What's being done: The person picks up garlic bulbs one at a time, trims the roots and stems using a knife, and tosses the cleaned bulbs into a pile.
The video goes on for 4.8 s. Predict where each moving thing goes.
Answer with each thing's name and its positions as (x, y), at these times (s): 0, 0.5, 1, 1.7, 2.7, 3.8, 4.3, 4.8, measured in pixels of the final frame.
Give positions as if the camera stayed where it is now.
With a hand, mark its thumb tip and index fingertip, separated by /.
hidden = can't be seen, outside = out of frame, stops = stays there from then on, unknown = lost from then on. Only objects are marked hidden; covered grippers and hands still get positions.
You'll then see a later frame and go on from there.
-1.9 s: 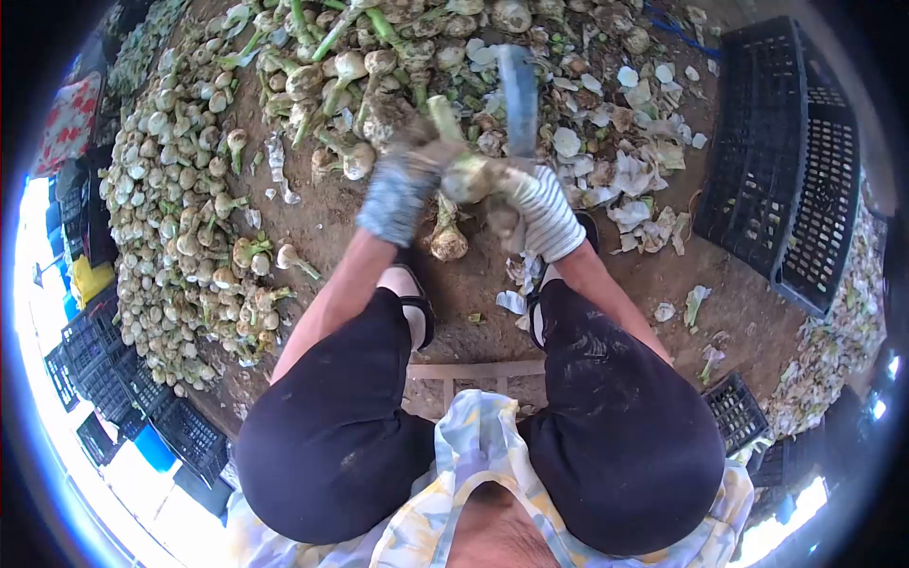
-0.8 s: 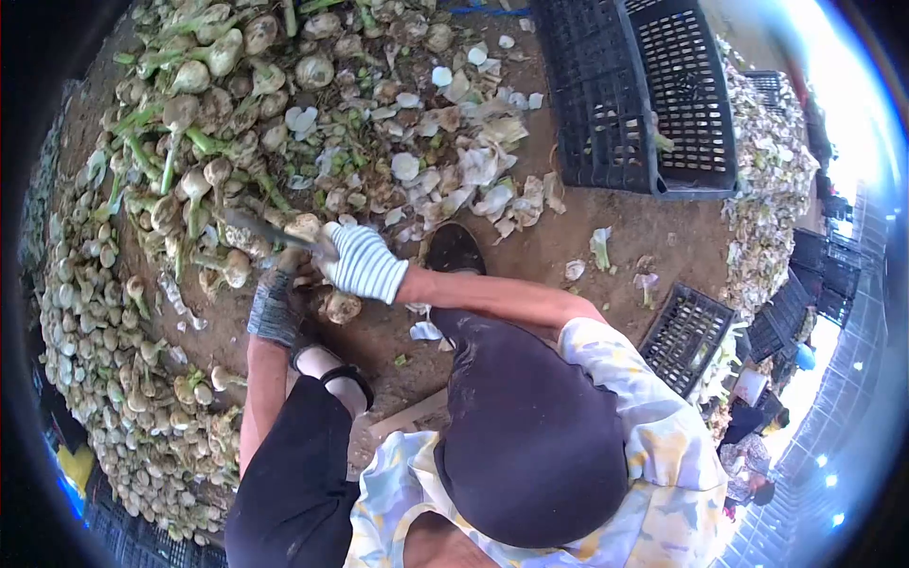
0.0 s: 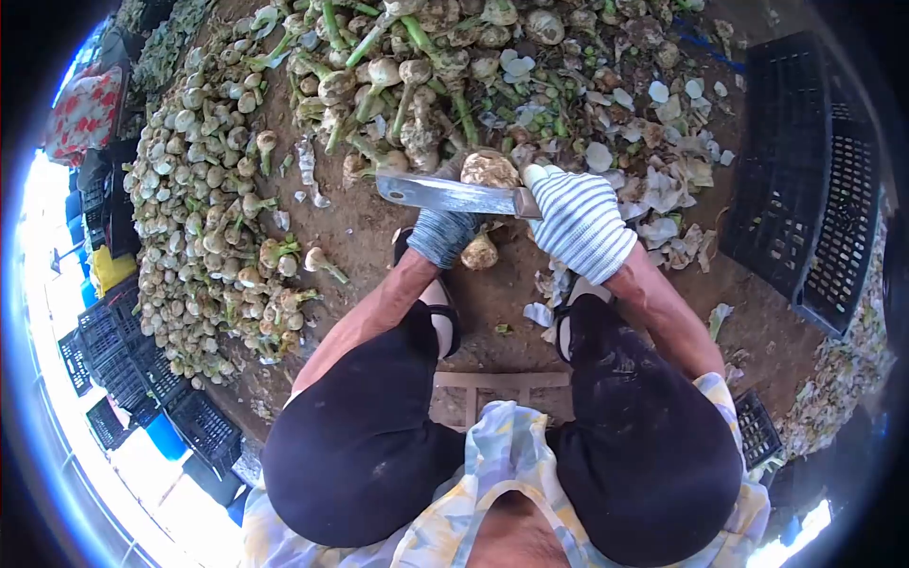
steel knife with wooden handle: (454, 196) (519, 151) (549, 115) (485, 174) (488, 189) (535, 127) (527, 135) (520, 142)
garlic bulb with stem: (489, 172) (480, 206) (504, 190) (210, 218) hidden hidden hidden hidden
garlic bulb with stem: (479, 251) (479, 251) (479, 251) (479, 251) (496, 161) (522, 206) (486, 182) (466, 163)
left hand: (495, 197)/(480, 159) (488, 220)/(470, 171) (511, 178)/(500, 152) (249, 185)/(236, 180) (454, 153)/(479, 146) (504, 203)/(510, 170) (491, 165)/(488, 148) (498, 173)/(480, 132)
right hand: (538, 203)/(541, 190) (584, 176)/(587, 169) (526, 175)/(515, 189) (530, 200)/(533, 189) (556, 193)/(554, 170) (532, 209)/(531, 193) (496, 191)/(504, 192) (556, 170)/(556, 150)

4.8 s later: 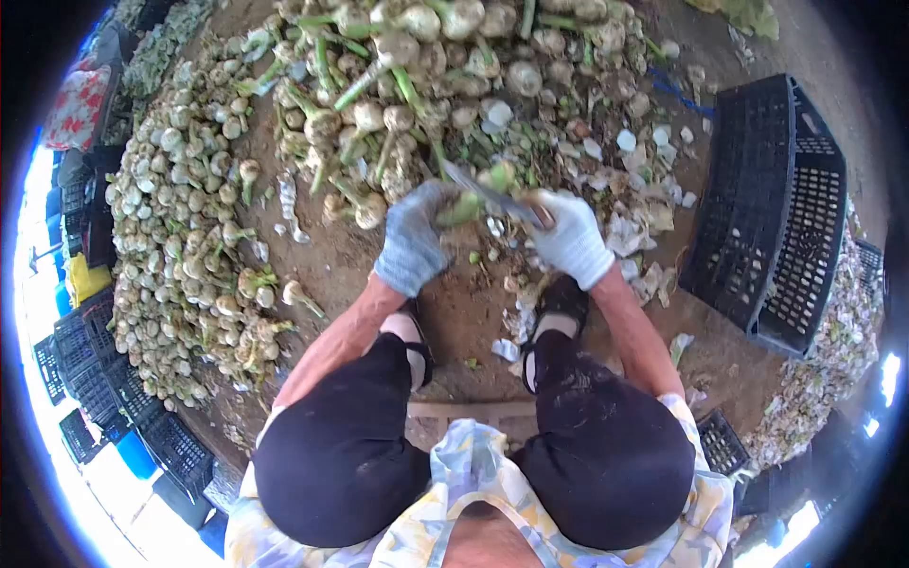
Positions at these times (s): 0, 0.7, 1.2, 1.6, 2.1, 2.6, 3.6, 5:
steel knife with wooden handle: (494, 196) (472, 208) (453, 219) (421, 201) (454, 213) (545, 128) (450, 160) (474, 154)
garlic bulb with stem: hidden (388, 187) (417, 138) (453, 171) (464, 192) (461, 195) (178, 192) hidden
small garlic bulb with green stem: hidden hidden (498, 153) (498, 153) (498, 153) (498, 153) (498, 153) (482, 218)
left hand: (474, 228)/(459, 188) (358, 150)/(396, 174) (432, 159)/(448, 158) (454, 184)/(450, 157) (468, 211)/(467, 186) (460, 206)/(455, 167) (196, 170)/(185, 167) (460, 219)/(468, 195)
right hand: (526, 223)/(527, 204) outside (503, 211)/(487, 186) (504, 195)/(506, 184) (516, 195)/(513, 178) (535, 189)/(537, 164) (495, 179)/(501, 156) (474, 222)/(474, 211)

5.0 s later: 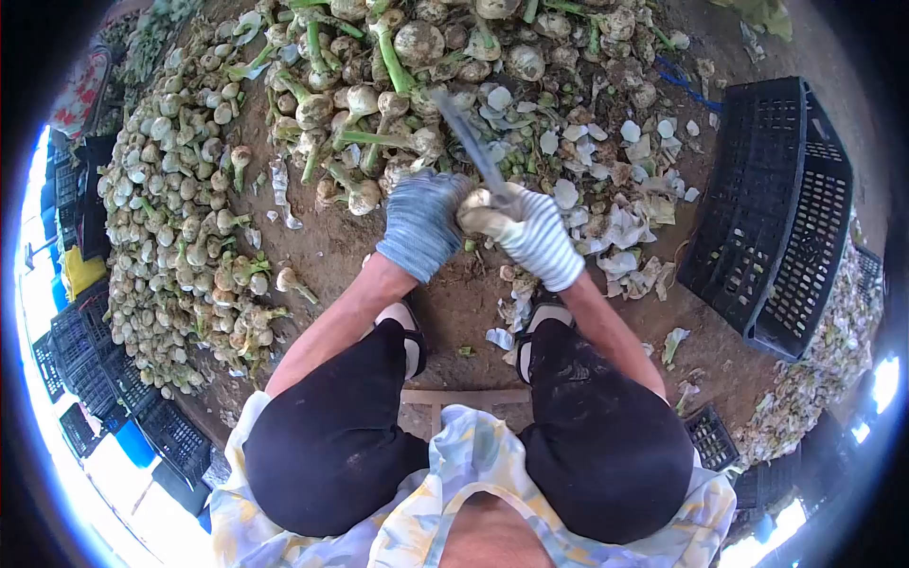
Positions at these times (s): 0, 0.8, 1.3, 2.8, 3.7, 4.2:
steel knife with wooden handle: (472, 145) (610, 136) (552, 145) (524, 140) (566, 77) (474, 16)
small garlic bulb with green stem: (479, 210) (144, 200) hidden hidden hidden hidden
muddy garlic bulb: (402, 170) (402, 170) (443, 168) (493, 226) (202, 201) hidden
left hand: (456, 210)/(464, 186) (213, 155)/(187, 149) (437, 169)/(434, 147) (473, 220)/(481, 200) (212, 189)/(202, 181) (397, 182)/(398, 165)
right hand: (470, 217)/(470, 203) (589, 181)/(590, 176) (524, 201)/(523, 193) (523, 214)/(523, 199) (570, 127)/(581, 111) (482, 65)/(514, 42)

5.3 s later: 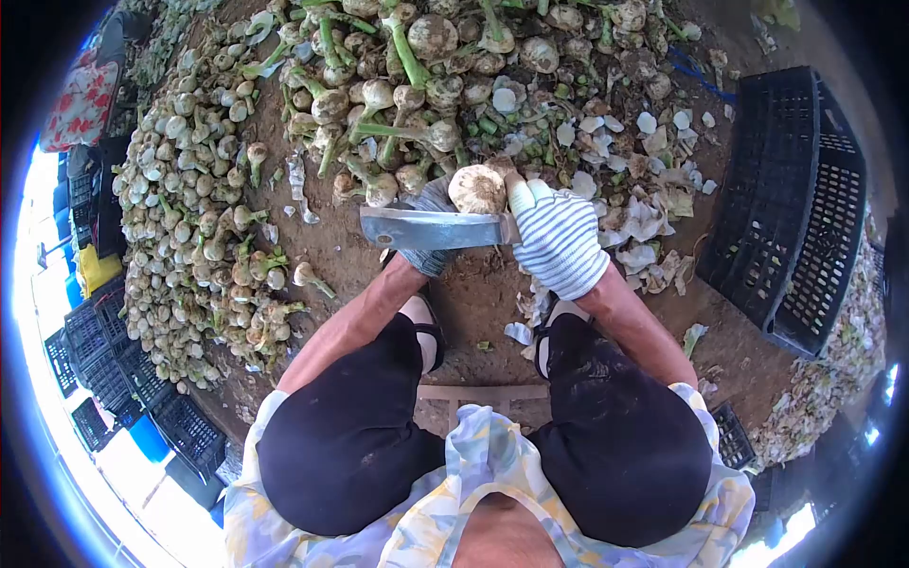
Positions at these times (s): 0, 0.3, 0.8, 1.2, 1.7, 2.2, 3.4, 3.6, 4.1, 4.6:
steel knife with wooden handle: (438, 229) (446, 209) (444, 224) (498, 147) (490, 172) outside (450, 225) (473, 216) (485, 208) (550, 163)
garlic bulb with stem: (476, 190) (469, 180) (468, 195) (504, 223) (459, 187) hidden hidden hidden hidden hidden
garlic bulb with stem: (501, 169) (501, 169) (501, 169) (501, 169) (501, 169) (501, 169) (484, 188) (485, 188) (480, 190) (491, 211)
left hand: (474, 207)/(472, 179) (471, 195)/(476, 182) (457, 214)/(467, 193) (489, 210)/(496, 197) (502, 180)/(492, 162) (230, 151)/(225, 133) (485, 198)/(482, 164) (471, 206)/(468, 179) (474, 209)/(481, 185) (491, 217)/(491, 192)
right hand: (518, 215)/(519, 180) (528, 201)/(529, 182) (521, 203)/(520, 189) (507, 224)/(501, 210) (536, 190)/(548, 173) (643, 25)/(671, 6) (528, 216)/(530, 207) (543, 202)/(546, 188) (545, 197)/(543, 177) (541, 222)/(542, 193)

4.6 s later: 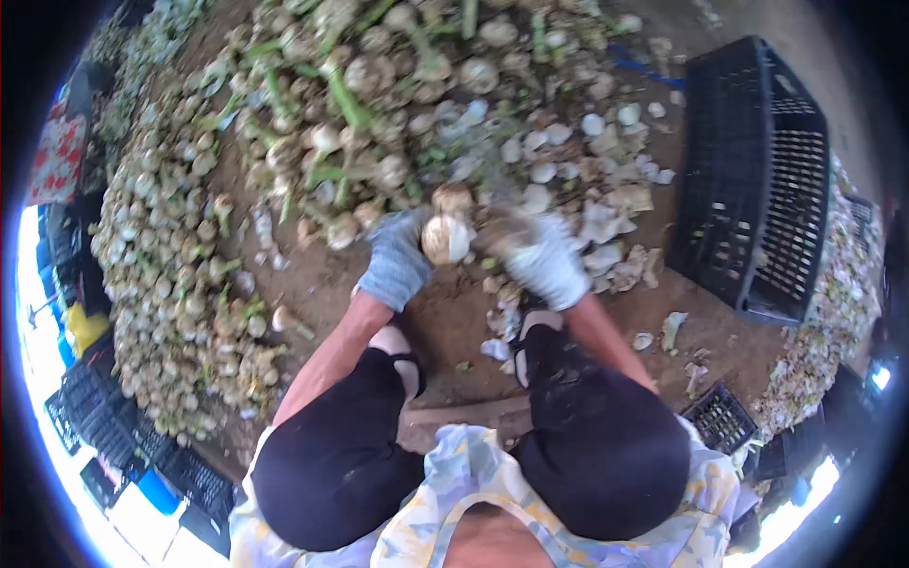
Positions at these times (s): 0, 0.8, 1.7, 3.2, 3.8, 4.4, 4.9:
steel knife with wooden handle: (494, 185) (453, 220) (401, 210) (406, 236) (408, 249) (554, 151) (461, 156)
garlic bulb with stem: (446, 239) (368, 211) (404, 227) hidden hidden hidden hidden
large garlic bulb: hidden hidden hidden (419, 199) (434, 215) (415, 242) (432, 230)
left hand: (446, 244)/(442, 220) (383, 215)/(382, 186) (423, 227)/(417, 211) (391, 203)/(405, 187) (417, 226)/(421, 208) (410, 234)/(404, 200) (443, 215)/(429, 201)
right hand: (492, 243)/(490, 214) (507, 201)/(513, 200) (463, 206)/(461, 191) (478, 219)/(475, 199) (474, 221)/(482, 209) (550, 192)/(549, 182) (459, 214)/(455, 219)

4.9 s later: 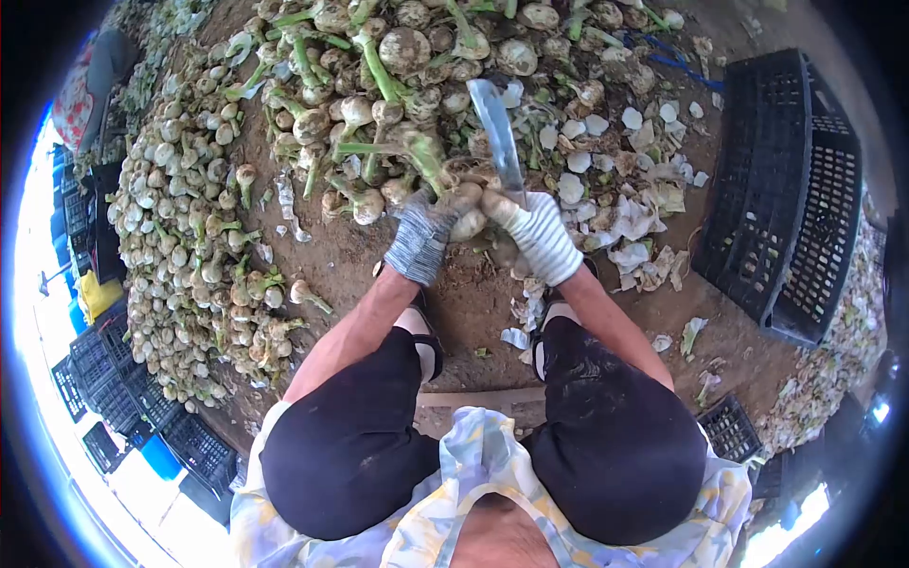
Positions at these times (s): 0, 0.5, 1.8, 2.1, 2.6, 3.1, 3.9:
steel knife with wooden handle: (498, 139) hidden (442, 252) (446, 240) (470, 198) (494, 158) (457, 128)
large garlic bulb: (463, 213) (221, 193) hidden hidden hidden hidden hidden
garlic bulb with stem: hidden hidden (470, 210) (466, 208) (462, 217) (450, 194) hidden
left hand: (475, 199)/(461, 183) (229, 183)/(225, 163) (456, 205)/(470, 189) (458, 215)/(465, 197) (472, 229)/(474, 200) (467, 197)/(461, 188) (366, 172)/(363, 167)
right hand: (493, 200)/(488, 203) (640, 149)/(647, 140) (518, 233)/(522, 219) (520, 214)/(525, 204) (601, 177)/(600, 163) (508, 205)/(512, 194) (516, 147)/(511, 117)

